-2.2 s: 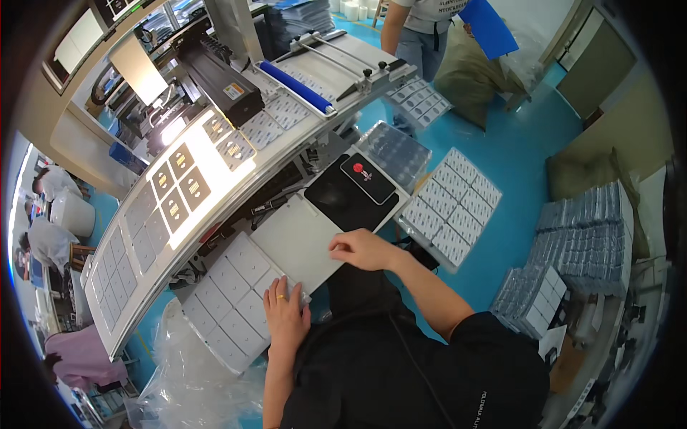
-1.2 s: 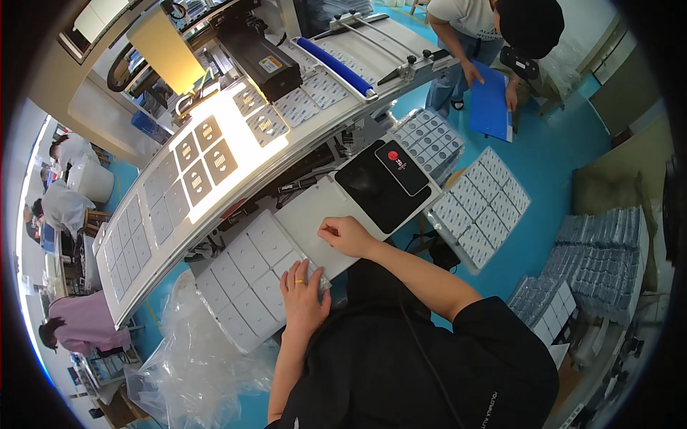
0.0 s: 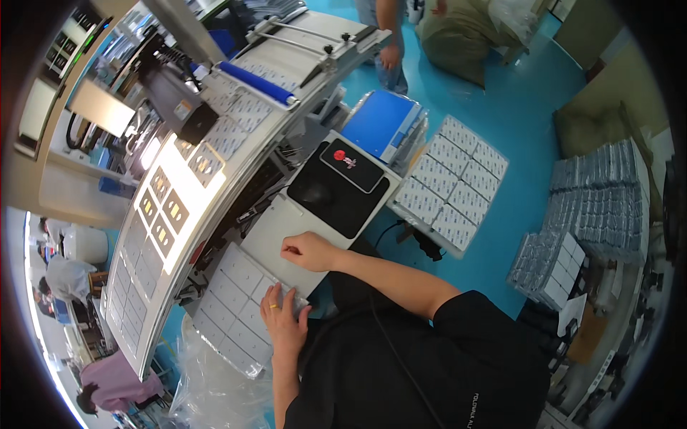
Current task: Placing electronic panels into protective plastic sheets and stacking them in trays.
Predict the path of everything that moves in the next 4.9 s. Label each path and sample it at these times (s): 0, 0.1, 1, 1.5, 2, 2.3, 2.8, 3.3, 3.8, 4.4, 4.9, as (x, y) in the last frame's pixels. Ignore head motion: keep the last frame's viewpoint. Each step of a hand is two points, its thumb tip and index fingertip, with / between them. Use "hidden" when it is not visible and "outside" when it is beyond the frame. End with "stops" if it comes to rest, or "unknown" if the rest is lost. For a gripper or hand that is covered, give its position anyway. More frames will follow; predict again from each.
left hand: (306, 311)/(293, 292) (305, 312)/(292, 294) (295, 312)/(288, 296) (303, 311)/(291, 295) (306, 307)/(294, 293) (307, 306)/(295, 292) (308, 306)/(297, 293) (308, 306)/(296, 292) (307, 306)/(296, 292) (306, 307)/(301, 305) (308, 307)/(298, 302)
right hand: (283, 257)/(286, 256) (282, 258)/(285, 257) (281, 262)/(284, 261) (283, 260)/(286, 259) (287, 258)/(293, 258) (287, 258)/(294, 259) (288, 257)/(294, 258) (288, 257)/(294, 257) (288, 257)/(294, 258) (290, 261)/(295, 263) (311, 292)/(316, 293)

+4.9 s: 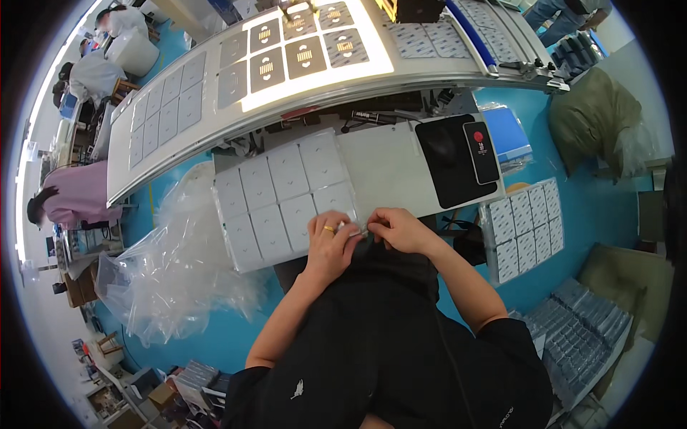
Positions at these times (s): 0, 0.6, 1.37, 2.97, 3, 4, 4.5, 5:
left hand: (357, 238)/(355, 227) (361, 240)/(358, 223) (363, 240)/(357, 228) (355, 239)/(352, 235) (354, 239)/(352, 235) (342, 219)/(336, 220) (333, 201)/(334, 209) (342, 189)/(324, 203)
right hand: (371, 226)/(372, 230) (368, 228)/(370, 231) (368, 229)/(370, 232) (363, 225)/(363, 232) (364, 225)/(365, 233) (360, 229)/(369, 236) (356, 227)/(369, 236) (354, 223)/(369, 236)

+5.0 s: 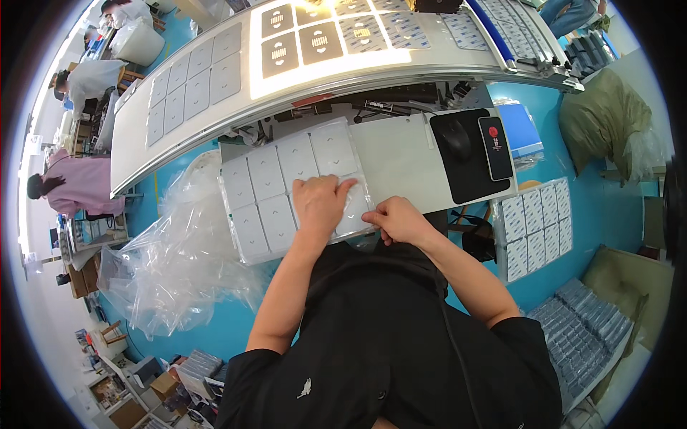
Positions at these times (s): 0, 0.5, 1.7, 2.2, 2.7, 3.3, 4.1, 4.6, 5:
clear plastic film: (294, 188) (295, 190) (215, 208) (110, 232) hidden hidden hidden hidden hidden
grey eight-panel sheet: (291, 191) (291, 191) (291, 191) (291, 191) (291, 191) (291, 191) (291, 191) (295, 186) (276, 191)
left hand: (352, 182)/(334, 196) (313, 163)/(297, 177) (173, 184)/(167, 195) (94, 207)/(95, 217) (120, 257)/(114, 255) (159, 246)/(145, 241) (262, 234)/(228, 224) (257, 233)/(215, 220) (233, 237)/(208, 230)
right hand: (364, 216)/(379, 230) (367, 221)/(388, 222) (302, 209)/(312, 154) (299, 210)/(310, 156) (299, 204)/(307, 155) (451, 168)/(469, 147) (513, 144)/(512, 146) (375, 178)/(375, 171) (368, 185)/(372, 183)

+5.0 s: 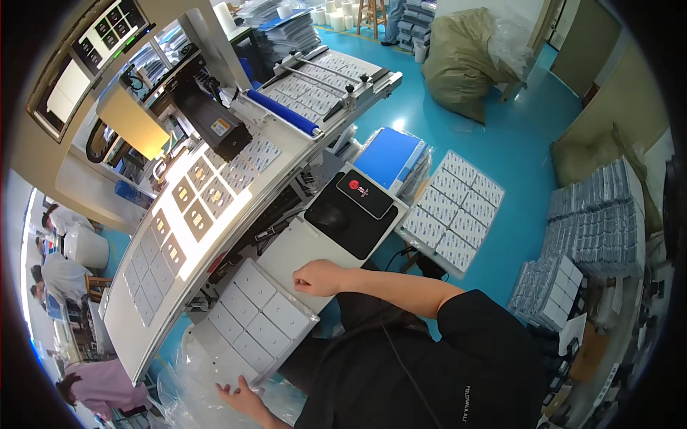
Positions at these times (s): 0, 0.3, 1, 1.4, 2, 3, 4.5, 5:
grey eight-panel sheet: (243, 331) (245, 331) (248, 330) (215, 355) (94, 370) (141, 320) (127, 311) (127, 311)
panel sheet with blue-printed white backing: (319, 85) (319, 85) (319, 85) (319, 85) (319, 85) (319, 85) (319, 85) (337, 85)
left hand: (240, 378)/(219, 382) (246, 384)/(248, 385) (243, 378)/(243, 375) (209, 399)/(207, 392) unknown
right hand: (297, 291)/(301, 287) (297, 280)/(305, 279) (301, 275)/(307, 274) (306, 271)/(313, 272) (308, 266)/(316, 269) (320, 258)/(327, 263) (314, 201)/(318, 204) (377, 64)/(391, 73)

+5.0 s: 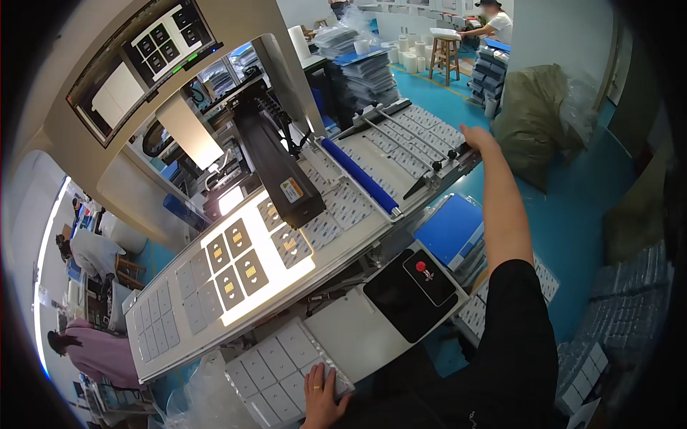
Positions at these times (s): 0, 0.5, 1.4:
panel sheet with blue-printed white backing: (415, 139) (440, 120) (558, 252)
right hand: (460, 125)/(472, 136) (475, 109)/(480, 111) (607, 211)/(602, 201)

